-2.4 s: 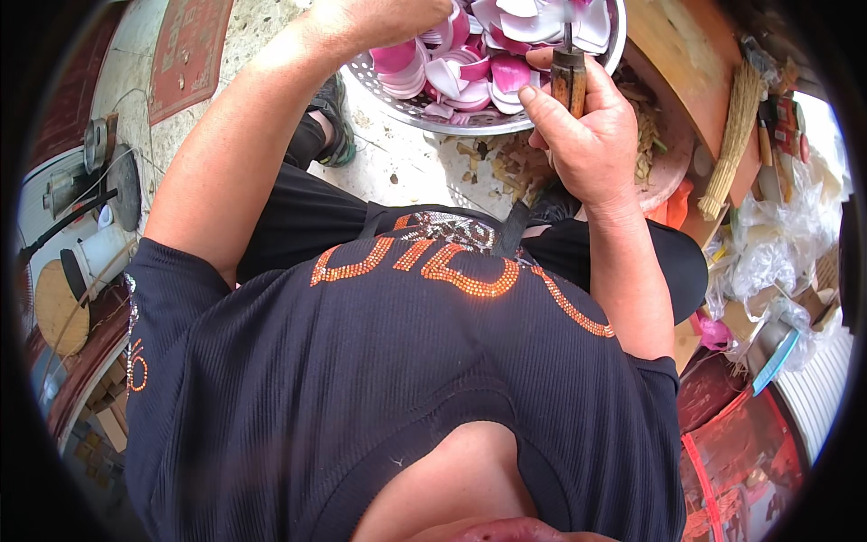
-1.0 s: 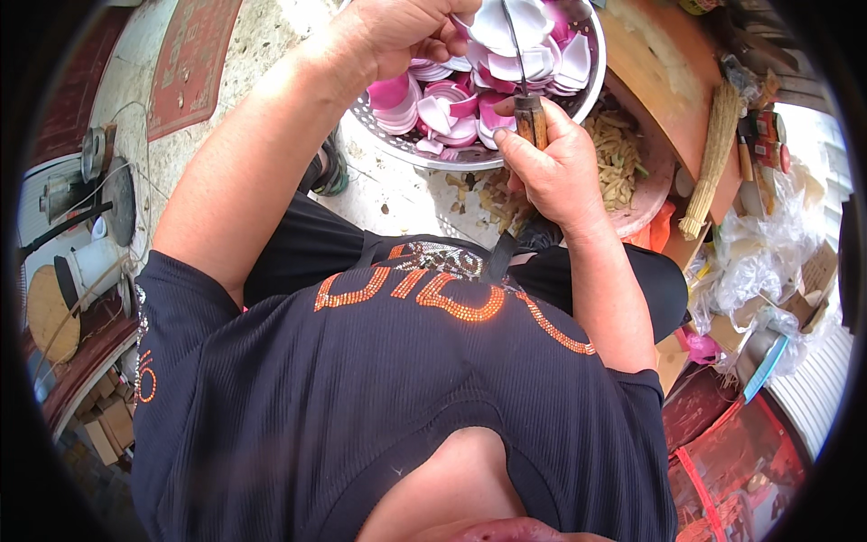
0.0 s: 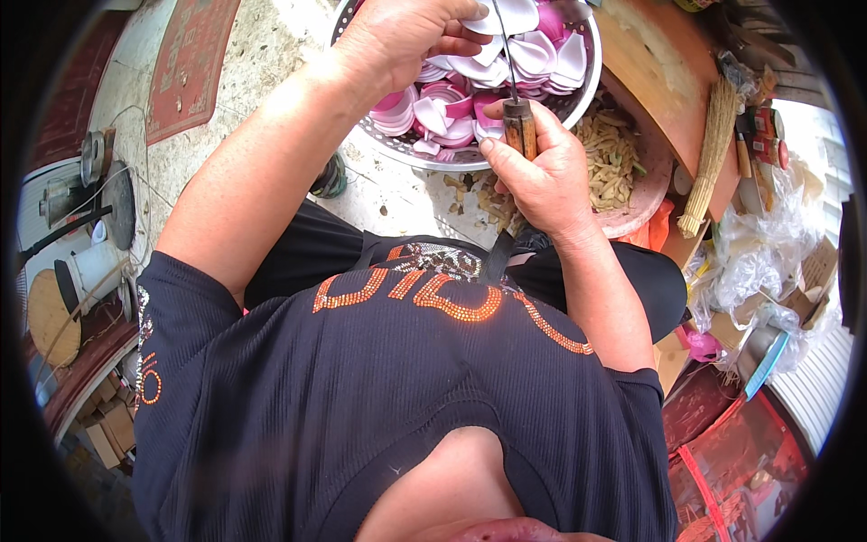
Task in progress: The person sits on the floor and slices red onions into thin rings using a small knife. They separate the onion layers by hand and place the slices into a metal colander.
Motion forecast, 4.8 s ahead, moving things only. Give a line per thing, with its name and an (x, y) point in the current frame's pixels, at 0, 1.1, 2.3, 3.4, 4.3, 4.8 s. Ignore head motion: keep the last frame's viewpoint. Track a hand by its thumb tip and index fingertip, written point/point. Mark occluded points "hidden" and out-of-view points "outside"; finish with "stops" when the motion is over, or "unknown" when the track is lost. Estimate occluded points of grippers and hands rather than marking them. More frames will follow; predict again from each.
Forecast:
small wooden-handled knife: (516, 102) (553, 91) (555, 86) (512, 100) (513, 100) (528, 92)
red onion layer piece: (501, 14) (480, 31) hidden hidden hidden hidden
curved red onion piece: (390, 103) (390, 103) (398, 81) (478, 14) (483, 25) (472, 38)
left hand: (475, 10)/outside (473, 19)/(476, 2) (382, 69)/(405, 50) (442, 13)/outside (444, 23)/(461, 11) (456, 40)/(462, 20)
right hand: (483, 140)/(490, 115) (510, 120)/(511, 100) (511, 121)/(516, 99) (486, 144)/(496, 120) (485, 138)/(490, 116) (493, 125)/(497, 108)

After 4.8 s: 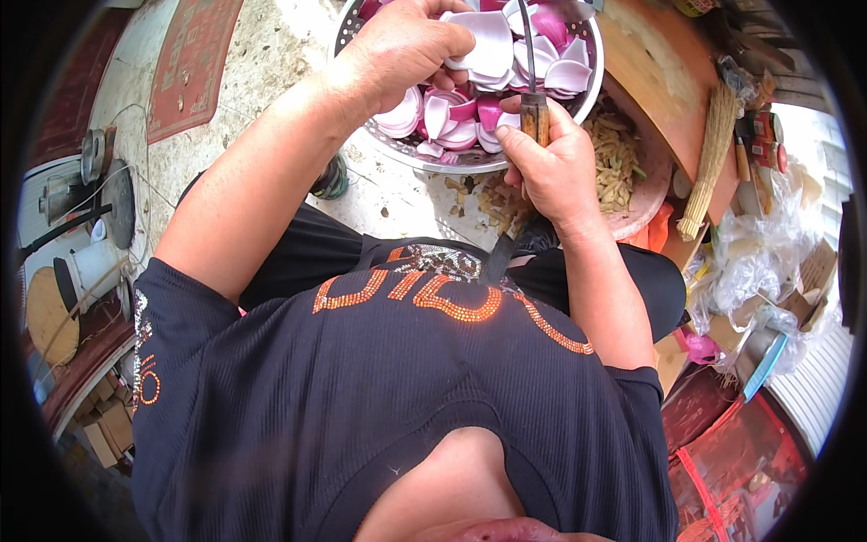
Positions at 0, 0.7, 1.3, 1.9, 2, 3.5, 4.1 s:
small wooden-handled knife: (532, 96) (510, 109) (510, 109) (511, 101) (510, 101) (495, 101) (472, 111)
curved red onion piece: (478, 42) (482, 22) (486, 24) (433, 19) (426, 16) hidden hidden
left hand: (462, 44)/(468, 24) (465, 21)/(460, 11) (462, 23)/(461, 16) (438, 12)/outside (428, 5)/outside (312, 43)/(309, 34) (359, 83)/(351, 59)
right hand: (497, 128)/(501, 112) (480, 154)/(483, 128) (478, 149)/(478, 126) (482, 140)/(485, 123) (481, 141)/(484, 125) (473, 138)/(480, 115) (465, 152)/(477, 124)

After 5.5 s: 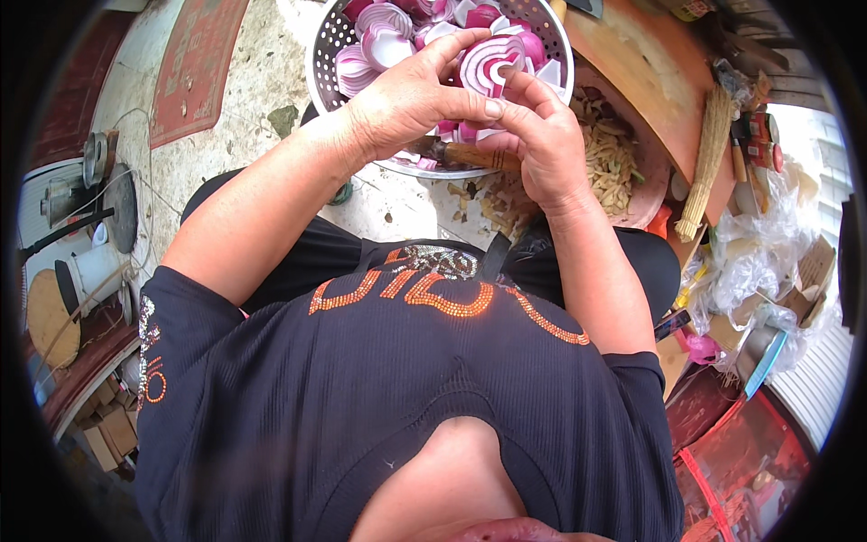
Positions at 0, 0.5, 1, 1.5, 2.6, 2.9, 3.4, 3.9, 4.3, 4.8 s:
layered red onion wedge: (490, 65) (470, 76) (433, 42) (486, 84) (472, 42) (477, 70) (480, 81) (460, 79) stops
layered red onion chunk: hidden hidden hidden hidden hidden hidden hidden hidden (399, 59) (393, 43)
left hand: (502, 109)/(495, 38) (455, 118)/(469, 52) (429, 83)/(436, 17) (453, 118)/(492, 43) (441, 57)/(470, 12) (433, 95)/(483, 46) (428, 110)/(484, 59) (423, 50)/outside (409, 32)/outside (376, 45)/(364, 21)
right hand: (492, 99)/(490, 74) (467, 98)/(463, 102) (463, 118)/(473, 106) (466, 105)/(467, 108) (469, 98)/(471, 66) (458, 120)/(454, 96) (468, 121)/(463, 103) (463, 114)/(461, 99) (463, 118)/(458, 101) (468, 118)/(466, 98)

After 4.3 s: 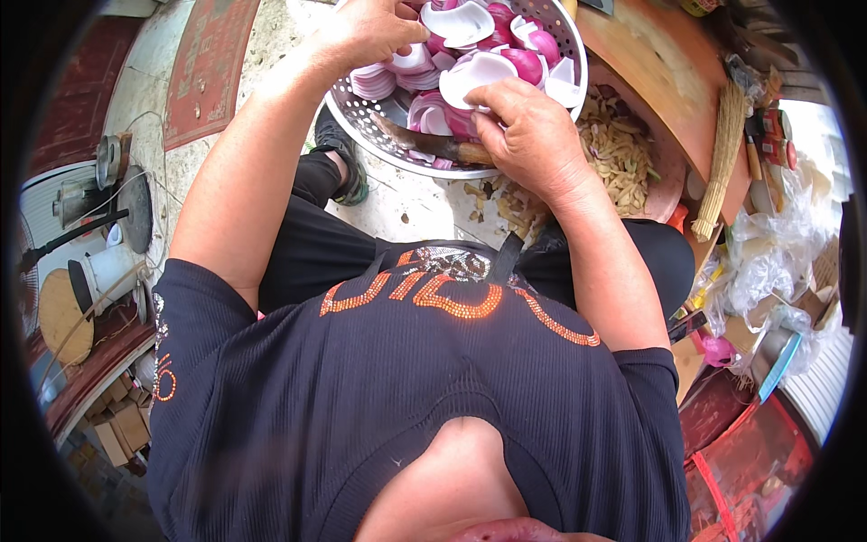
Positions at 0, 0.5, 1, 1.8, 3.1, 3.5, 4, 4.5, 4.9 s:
layered red onion chunk: (412, 58) (405, 42) (415, 40) (486, 52) (365, 0) outside (389, 17) outside outside
left hand: (422, 31)/outside (388, 45)/(376, 21) (388, 28)/(397, 8) (465, 42)/(487, 49) outside outside (402, 12)/outside outside (358, 1)/outside
right hand: (478, 117)/(472, 99) (483, 116)/(480, 96) (469, 97)/(485, 68) (506, 78)/(521, 40) outside outside (418, 31)/(416, 9) outside (420, 10)/outside

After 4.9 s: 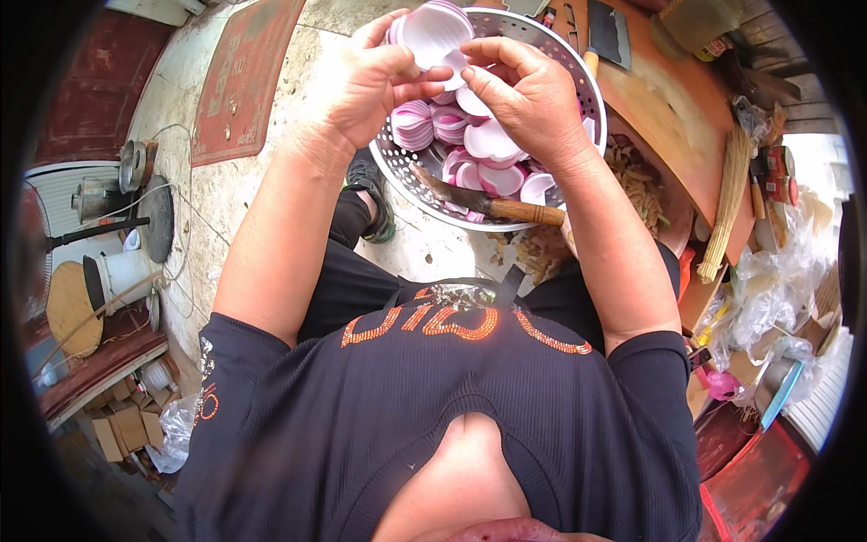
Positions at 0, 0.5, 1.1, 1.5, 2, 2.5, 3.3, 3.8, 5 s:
layered red onion chunk: (433, 35) (481, 58) (484, 65) (481, 72) (486, 72) (486, 75) (432, 28) (494, 62) (417, 22)
left hand: (409, 60)/(422, 21) (459, 108)/(470, 33) (457, 98)/(479, 37) (465, 107)/(483, 50) (463, 98)/(485, 46) (473, 108)/(475, 54) (402, 44)/(426, 29) (445, 70)/(475, 41) (399, 38)/(392, 15)
right hand: (463, 73)/(464, 50) (473, 65)/(467, 74) (483, 70)/(467, 82) (478, 86)/(476, 93) (479, 83)/(473, 89) (484, 91)/(480, 91) (480, 114)/(482, 99) (476, 115)/(473, 91) (473, 118)/(472, 87)

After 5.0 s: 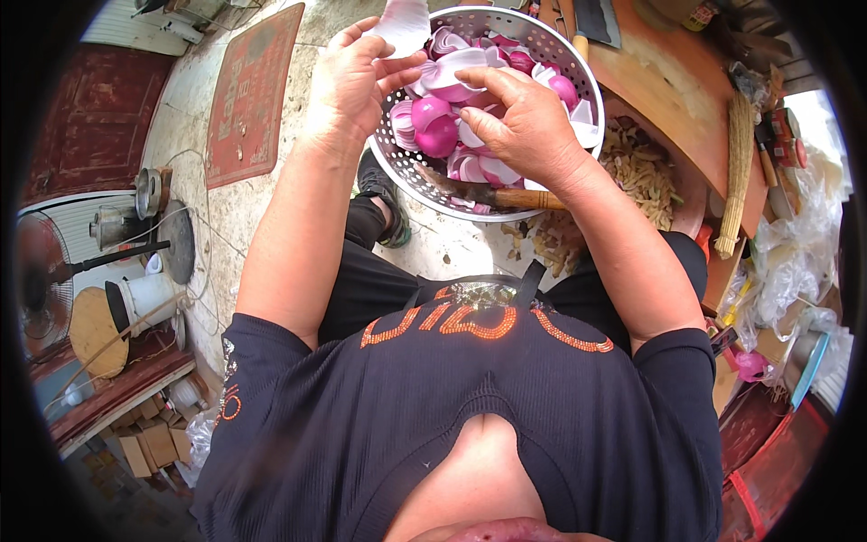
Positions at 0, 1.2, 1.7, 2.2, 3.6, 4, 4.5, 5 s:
small wooden-handled knife: (489, 196) (498, 200) (585, 72) (641, 59) (577, 103) (573, 106) (571, 108) (567, 111)
layered red onion chunk: (402, 27) (414, 30) (390, 80) (444, 92) (509, 38) (511, 40) (511, 40) (526, 90)
left hand: (387, 44)/(379, 23) (406, 35)/(403, 22) (371, 65)/(367, 54) (436, 97)/(446, 73) (490, 45)/(488, 29) (480, 43)/(486, 33) (476, 43)/(482, 36) (515, 80)/(527, 73)
right hand: (467, 111)/(462, 82) (541, 210)/(545, 193) (632, 107)/(612, 117) (651, 94)/(612, 76) (566, 133)/(580, 115) (569, 135)/(579, 117) (567, 136)/(575, 117) (564, 142)/(569, 120)

